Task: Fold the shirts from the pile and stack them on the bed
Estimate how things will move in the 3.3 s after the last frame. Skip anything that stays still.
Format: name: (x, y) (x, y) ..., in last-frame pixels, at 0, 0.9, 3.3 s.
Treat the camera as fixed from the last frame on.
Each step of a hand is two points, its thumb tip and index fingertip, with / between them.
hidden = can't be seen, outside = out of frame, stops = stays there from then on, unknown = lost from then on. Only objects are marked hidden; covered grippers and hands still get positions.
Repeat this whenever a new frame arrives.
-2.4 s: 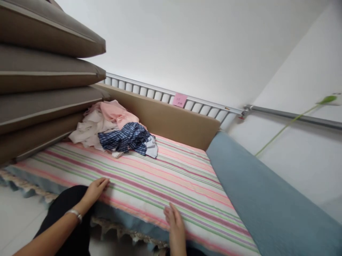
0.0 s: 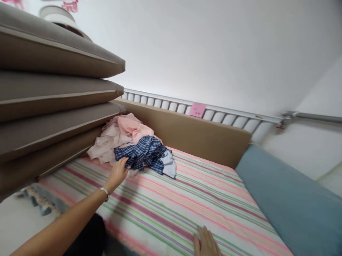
blue plaid shirt: (145, 154) (156, 214) (204, 150)
left hand: (126, 168)/(127, 160) (142, 232)/(143, 219) (127, 112)/(124, 118)
right hand: (195, 237)/(199, 227) (197, 246)/(200, 234) (317, 151)/(321, 157)

